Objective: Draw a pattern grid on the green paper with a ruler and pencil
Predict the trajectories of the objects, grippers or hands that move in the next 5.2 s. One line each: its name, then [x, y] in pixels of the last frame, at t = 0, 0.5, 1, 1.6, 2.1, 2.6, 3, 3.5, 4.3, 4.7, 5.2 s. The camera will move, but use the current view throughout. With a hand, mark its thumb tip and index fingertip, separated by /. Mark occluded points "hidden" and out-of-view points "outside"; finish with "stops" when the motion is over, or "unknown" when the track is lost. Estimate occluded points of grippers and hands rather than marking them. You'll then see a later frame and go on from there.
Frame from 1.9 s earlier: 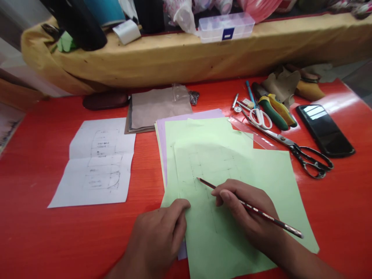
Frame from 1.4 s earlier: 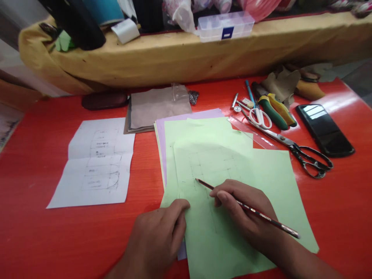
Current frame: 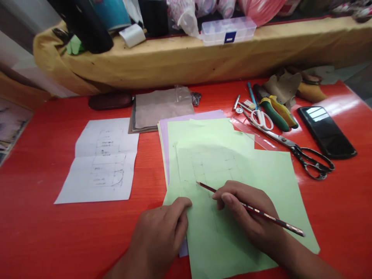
red pencil: [250, 208] [251, 207] [270, 223] [267, 227] [274, 216] [254, 179] [252, 180] [251, 180] [250, 181] [244, 184] [243, 184]
green paper with pencil grid: [219, 201] [219, 202] [217, 200] [210, 204] [205, 207] [202, 203] stops
plain green paper sheet: [280, 183] [280, 183] [286, 193] [281, 200] [271, 256] [260, 235] stops
left hand: [180, 207]/[189, 208] [182, 209]/[190, 206] [173, 201]/[183, 193] [176, 193]/[182, 177] [169, 189]/[174, 163] [168, 178]/[176, 168] stops
right hand: [222, 193]/[214, 204] [225, 191]/[217, 203] [240, 201]/[226, 208] [247, 215]/[229, 216] [246, 202]/[229, 208] [232, 166]/[223, 179] [229, 167]/[221, 181] [227, 169]/[219, 181] [226, 173]/[218, 181] [220, 177]/[213, 184] [220, 177]/[213, 184]

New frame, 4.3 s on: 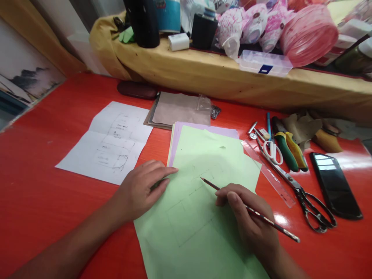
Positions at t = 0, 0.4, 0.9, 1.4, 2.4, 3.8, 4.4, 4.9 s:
red pencil: [250, 209] [243, 210] [242, 209] [245, 210] [242, 209] [244, 210] stops
right hand: [227, 193]/[216, 198] [221, 195]/[211, 199] stops

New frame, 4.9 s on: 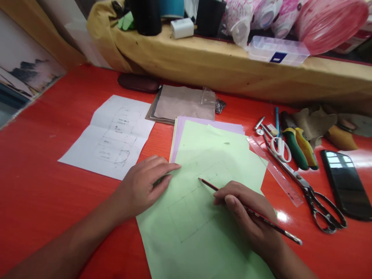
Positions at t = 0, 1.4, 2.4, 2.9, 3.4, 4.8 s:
red pencil: [250, 211] [249, 210] [250, 209] [253, 211] [259, 209] [259, 209]
right hand: [225, 195]/[215, 201] [224, 194]/[215, 199] [224, 192]/[215, 197] [228, 194]/[217, 199] [235, 189]/[223, 197] [234, 190]/[223, 196]

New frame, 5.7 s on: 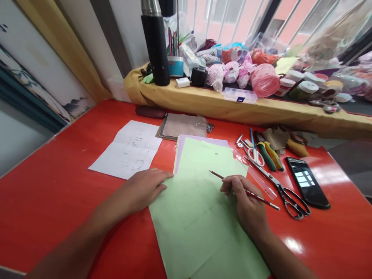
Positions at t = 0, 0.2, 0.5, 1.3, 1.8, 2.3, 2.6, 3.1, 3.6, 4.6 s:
red pencil: [244, 190] [253, 190] [256, 190] [257, 187] [256, 187] [252, 188] [252, 187] [266, 183] [268, 196] [279, 194]
green paper with pencil grid: [195, 208] [195, 208] [196, 204] [200, 204] [200, 205] [199, 201] [198, 203] [192, 177] [204, 152] [194, 185]
left hand: [164, 183]/[174, 178] [164, 179]/[173, 177] [166, 171]/[174, 168] [169, 168]/[173, 167] [167, 172]/[175, 164] [170, 167]/[170, 159] [172, 174]/[172, 161] [164, 160]/[160, 155] [181, 178]/[180, 164] [157, 156]/[163, 151]
right hand: [233, 176]/[223, 184] [242, 175]/[231, 182] [244, 175]/[233, 182] [248, 172]/[235, 178] [247, 172]/[234, 179] [243, 174]/[230, 181] [244, 173]/[231, 180] [264, 169]/[248, 173] [257, 177]/[235, 177] [244, 189]/[243, 193]

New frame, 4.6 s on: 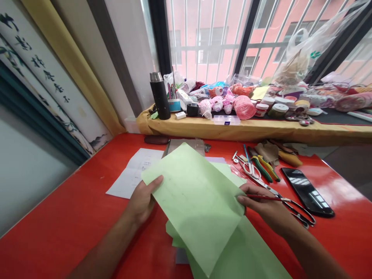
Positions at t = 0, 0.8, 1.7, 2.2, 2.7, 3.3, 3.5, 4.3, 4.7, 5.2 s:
red pencil: [264, 198] [277, 193] [264, 192] [261, 193] [258, 192] [268, 189] [268, 190] [231, 196] stops
green paper with pencil grid: [195, 198] [218, 200] [215, 204] [217, 206] [217, 207] [217, 207] [216, 210] [212, 209] stops
left hand: [163, 174]/[167, 171] [184, 210]/[174, 221] [187, 232]/[198, 207] [195, 240]/[203, 217] [191, 231]/[196, 240] [193, 236]/[196, 249] [204, 249]/[194, 251] [201, 237]/[203, 241] [203, 236]/[204, 237] [202, 234]/[203, 237]
right hand: [235, 196]/[239, 202] [248, 179]/[248, 183] [244, 182]/[243, 184] [246, 182]/[243, 184] [244, 184]/[241, 183] [252, 176]/[251, 174] [251, 177]/[247, 177] [219, 186]/[213, 190] [217, 186]/[213, 194] [216, 187]/[212, 194]

